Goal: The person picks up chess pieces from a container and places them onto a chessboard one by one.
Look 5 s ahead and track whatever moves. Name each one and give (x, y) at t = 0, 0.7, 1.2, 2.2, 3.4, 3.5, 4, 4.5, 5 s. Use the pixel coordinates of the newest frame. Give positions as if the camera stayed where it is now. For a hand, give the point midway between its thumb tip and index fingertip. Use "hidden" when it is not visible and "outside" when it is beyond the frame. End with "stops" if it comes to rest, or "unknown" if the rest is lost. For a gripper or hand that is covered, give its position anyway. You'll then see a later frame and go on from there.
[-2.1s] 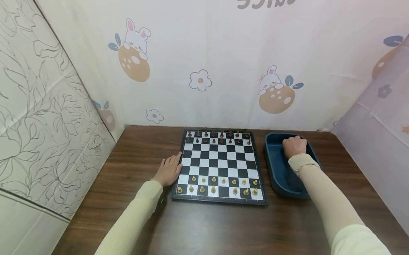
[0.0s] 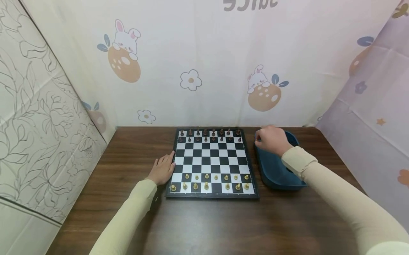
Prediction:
gold chess pawn: (258, 140) (219, 153) (189, 166) hidden (178, 177) stops
right hand: (265, 142) (223, 156) (194, 169) (185, 175) (287, 142) (290, 141) (290, 147) stops

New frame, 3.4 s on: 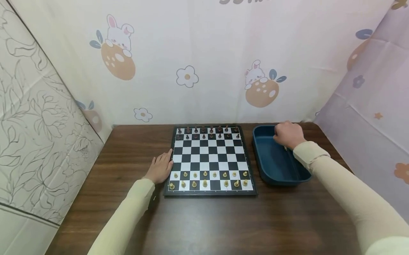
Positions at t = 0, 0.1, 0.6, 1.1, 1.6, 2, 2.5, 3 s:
tall gold chess piece: (285, 147) (285, 147) hidden hidden hidden hidden (258, 139) (233, 159)
right hand: (286, 138) (290, 138) (289, 143) (288, 146) (287, 146) (288, 143) (268, 141) (242, 158)

